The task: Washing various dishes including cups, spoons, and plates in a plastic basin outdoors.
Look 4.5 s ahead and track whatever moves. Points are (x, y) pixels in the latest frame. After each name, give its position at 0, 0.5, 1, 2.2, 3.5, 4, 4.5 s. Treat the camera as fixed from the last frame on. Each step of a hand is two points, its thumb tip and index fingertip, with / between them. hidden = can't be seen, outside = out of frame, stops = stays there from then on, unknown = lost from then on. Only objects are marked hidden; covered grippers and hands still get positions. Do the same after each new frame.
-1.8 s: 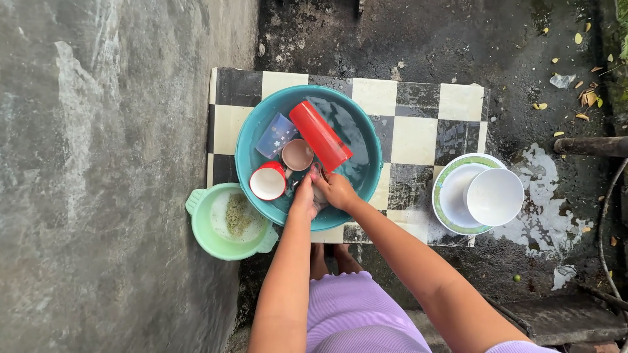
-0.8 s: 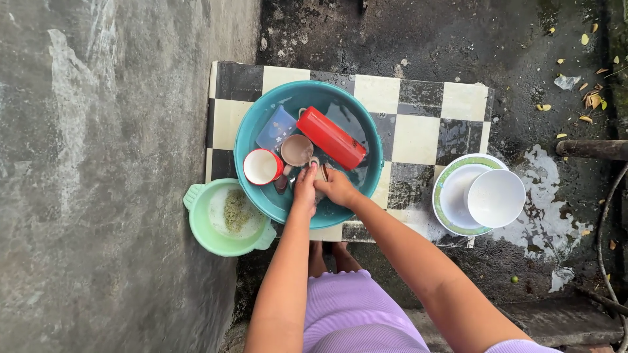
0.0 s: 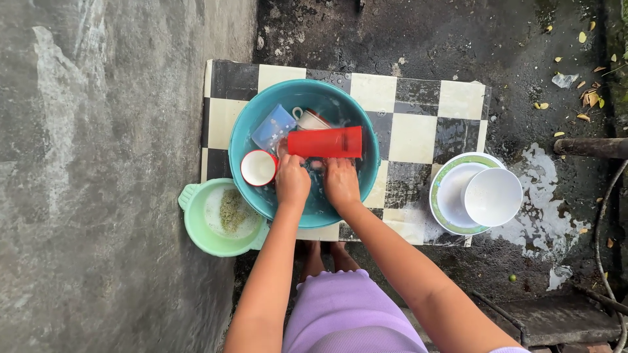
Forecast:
beige ceramic mug: (318, 164) (339, 153) (328, 165) (337, 158) (334, 159) (334, 159) (337, 148)
beige ceramic mug with blue mark: (286, 150) (293, 158) (299, 165) (309, 161) (310, 166) hidden hidden
beige ceramic mug: (312, 122) (312, 122) hidden hidden (319, 127) (315, 132) (312, 139)
left hand: (299, 168)/(300, 162) (305, 159)/(304, 150) (313, 173)/(311, 159) (313, 169)/(312, 161) (315, 164)/(304, 153) (317, 158)/(320, 148) (322, 150)/(322, 148)
right hand: (329, 172)/(329, 162) (322, 152)/(327, 151) (321, 132)/(312, 133) (332, 168)/(329, 157) (323, 138)/(323, 115) (334, 152)/(329, 145) (337, 162)/(335, 155)

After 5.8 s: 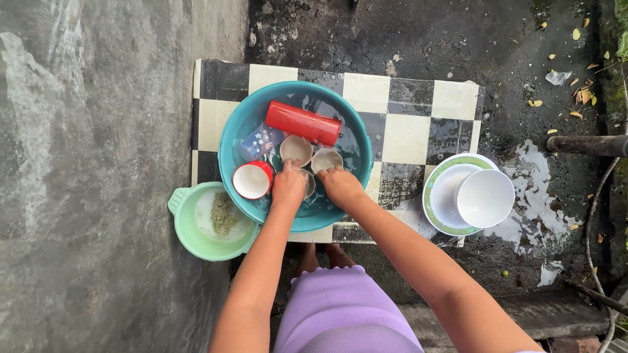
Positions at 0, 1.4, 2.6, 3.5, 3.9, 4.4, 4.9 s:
beige ceramic mug: (327, 162) (354, 195) (405, 267) outside outside outside outside
beige ceramic mug with blue mark: (303, 184) (258, 235) (244, 307) outside outside outside outside
beige ceramic mug: (295, 150) (301, 224) (313, 308) outside outside outside outside
left hand: (304, 175)/(299, 174) (259, 173)/(268, 163) (239, 188)/(254, 178) (378, 186)/(396, 188) (506, 255)/(516, 260) outside outside
right hand: (328, 181)/(326, 179) (377, 167)/(361, 157) (399, 191)/(371, 170) (518, 270)/(505, 239) outside outside outside

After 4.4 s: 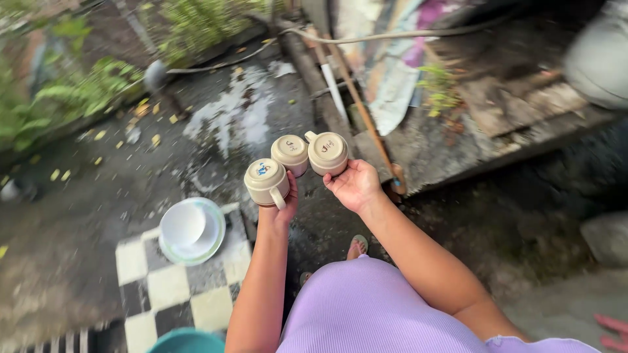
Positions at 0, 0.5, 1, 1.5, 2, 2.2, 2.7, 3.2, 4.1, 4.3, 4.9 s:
beige ceramic mug: (328, 153) (382, 119) (428, 90) (461, 81) (460, 73) (461, 68) (480, 64) (480, 64) hidden hidden hidden
beige ceramic mug with blue mark: (266, 181) (322, 119) (399, 80) (414, 87) (414, 90) (416, 88) (444, 69) (444, 69) hidden hidden hidden
beige ceramic mug: (290, 154) (355, 102) (411, 48) (441, 55) (434, 57) (434, 54) (466, 40) (466, 40) hidden hidden hidden
left hand: (263, 171)/(270, 166) (309, 128)/(315, 128) (368, 109)/(374, 102) (393, 103)/(395, 107) (387, 104)/(388, 108) (389, 102)/(391, 106) (383, 106)/(390, 98) (337, 144)/(339, 138) outside/(213, 345) outside outside
right hand: (350, 159)/(334, 151) (383, 152)/(371, 142) (411, 133)/(407, 128) (414, 124)/(416, 118) (405, 115)/(406, 113) (405, 115)/(408, 105) (398, 108)/(401, 97) (349, 136)/(346, 126) outside outside outside

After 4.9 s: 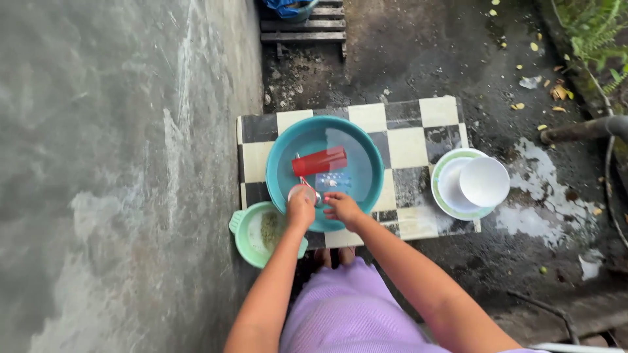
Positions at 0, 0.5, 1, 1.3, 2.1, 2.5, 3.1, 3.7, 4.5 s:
red mug with white interior: (302, 194) (316, 181) (322, 175) (320, 174) (316, 176) (309, 174) (304, 175) stops
translucent blue cup with stars: (333, 182) (333, 182) (333, 182) (333, 182) (333, 182) (336, 162) (332, 175) (336, 165) (337, 172)
left hand: (307, 198)/(304, 188) (322, 191)/(321, 188) (330, 180)/(329, 180) (324, 176)/(327, 174) (314, 178)/(319, 186) (312, 180)/(317, 195) (333, 173)/(332, 179) (321, 177)/(325, 174) (323, 171)/(340, 169)
right hand: (326, 199)/(323, 195) (319, 179)/(317, 183) (320, 169)/(315, 177) (319, 169)/(313, 176) (335, 159)/(325, 164) (348, 150)/(342, 157) (338, 177)/(349, 187) (333, 167)/(338, 156) (338, 171)/(344, 168)

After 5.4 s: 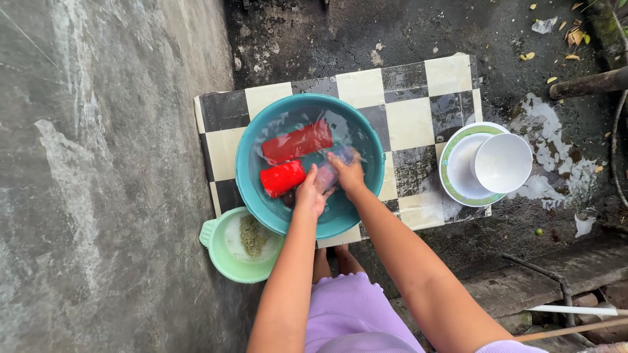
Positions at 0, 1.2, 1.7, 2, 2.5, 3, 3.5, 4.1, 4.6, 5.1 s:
tall red plastic tumbler: (297, 142) (303, 141) (316, 143) (317, 141) (327, 147) (327, 156) (325, 163) (319, 177) (315, 178) (323, 177)
red mug with white interior: (283, 177) (262, 165) (268, 148) stops
translucent blue cup with stars: (335, 169) (309, 192) stops
left hand: (312, 166)/(323, 167) (307, 174)/(310, 172) (309, 174)/(306, 170) (292, 170)/(304, 166) (284, 162)/(309, 153) (303, 156)/(300, 157) (303, 162)/(311, 171) (330, 188)/(305, 167) (272, 168)/(287, 166) (297, 164)/(305, 161)
right hand: (330, 155)/(346, 149) (306, 160)/(307, 120) (318, 133)/(311, 139) (319, 138)/(314, 134) (316, 160)/(332, 130) (338, 146)/(355, 134) (329, 150)/(345, 141) (336, 155)/(324, 160) (345, 153)/(344, 149) (347, 156)/(327, 152)

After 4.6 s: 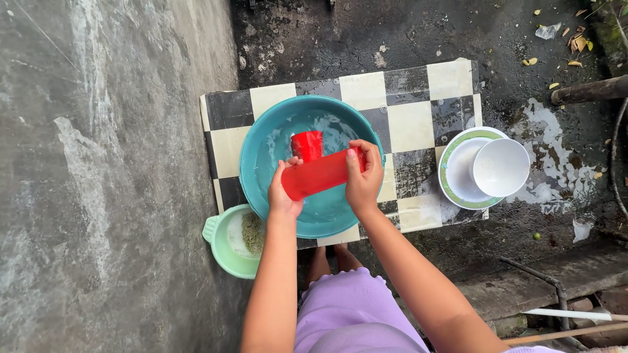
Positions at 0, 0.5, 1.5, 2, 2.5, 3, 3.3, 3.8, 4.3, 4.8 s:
tall red plastic tumbler: (322, 174) (329, 172) (339, 176) (333, 176) (327, 164) stops
red mug with white interior: (307, 146) (307, 146) (307, 146) (307, 146) (307, 146) (298, 174) (304, 180) (338, 197) (388, 305) (349, 280)
translucent blue cup with stars: (318, 184) (318, 184) (318, 184) (318, 184) (273, 163) (283, 183) (275, 180) (289, 200) (288, 212) (303, 220)
left hand: (279, 162)/(294, 161) (305, 158)/(313, 156) (310, 177)/(323, 172) (324, 182)/(326, 183) (297, 176)/(291, 167) (289, 170)/(269, 158) (273, 172)/(281, 171) (273, 178)/(299, 177) (266, 184)/(285, 180) (296, 186)/(318, 179)
right hand: (353, 149)/(351, 145) (353, 153)/(333, 149) (335, 164)/(348, 141) (326, 159)/(348, 148) (331, 151)/(340, 131) (305, 166)/(306, 164) (323, 161)/(316, 165) (350, 165)/(334, 168) (357, 168)/(328, 177) (337, 179)/(322, 178)

